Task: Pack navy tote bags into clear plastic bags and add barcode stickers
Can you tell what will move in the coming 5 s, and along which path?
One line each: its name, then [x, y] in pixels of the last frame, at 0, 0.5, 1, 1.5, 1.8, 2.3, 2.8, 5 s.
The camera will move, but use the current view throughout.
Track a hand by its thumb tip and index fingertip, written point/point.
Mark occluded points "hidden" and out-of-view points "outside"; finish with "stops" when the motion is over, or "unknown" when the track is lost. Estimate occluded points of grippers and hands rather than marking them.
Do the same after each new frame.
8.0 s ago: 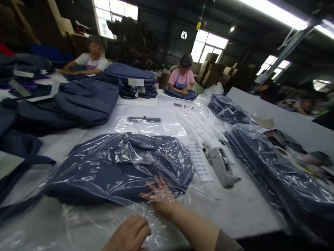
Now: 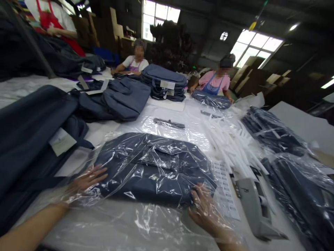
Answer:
navy tote bag: [154, 169] [152, 171] [152, 171] [152, 171] [152, 171] [152, 171] [152, 171] [158, 187]
clear plastic bag: [149, 185] [149, 184] [147, 190] [150, 186] [150, 186] [161, 187] [152, 187] [158, 189]
left hand: [97, 188]/[106, 176] [94, 202]/[97, 193] [125, 202]/[127, 205] [165, 194]/[170, 179] [167, 199]/[173, 181] [165, 201]/[174, 187] [152, 237]/[170, 221] [72, 177]/[69, 184]
right hand: [191, 208]/[188, 191] [167, 202]/[159, 190] [165, 202]/[159, 189] [161, 205]/[158, 189] [176, 213]/[178, 198] [239, 249]/[241, 249] outside [230, 214]/[229, 225]

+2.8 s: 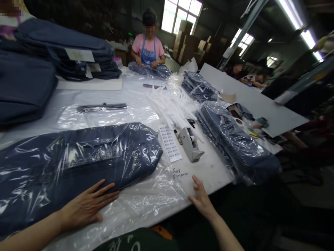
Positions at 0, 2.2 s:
navy tote bag: [78, 167] [91, 177]
clear plastic bag: [86, 181] [95, 178]
left hand: [103, 220]/[119, 196] outside
right hand: [190, 192]/[187, 180] [175, 159]/[177, 166]

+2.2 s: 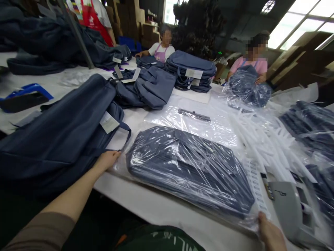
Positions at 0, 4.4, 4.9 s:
clear plastic bag: [188, 173] hidden [179, 165]
right hand: [259, 211]/[256, 221] outside [234, 179]/[237, 186]

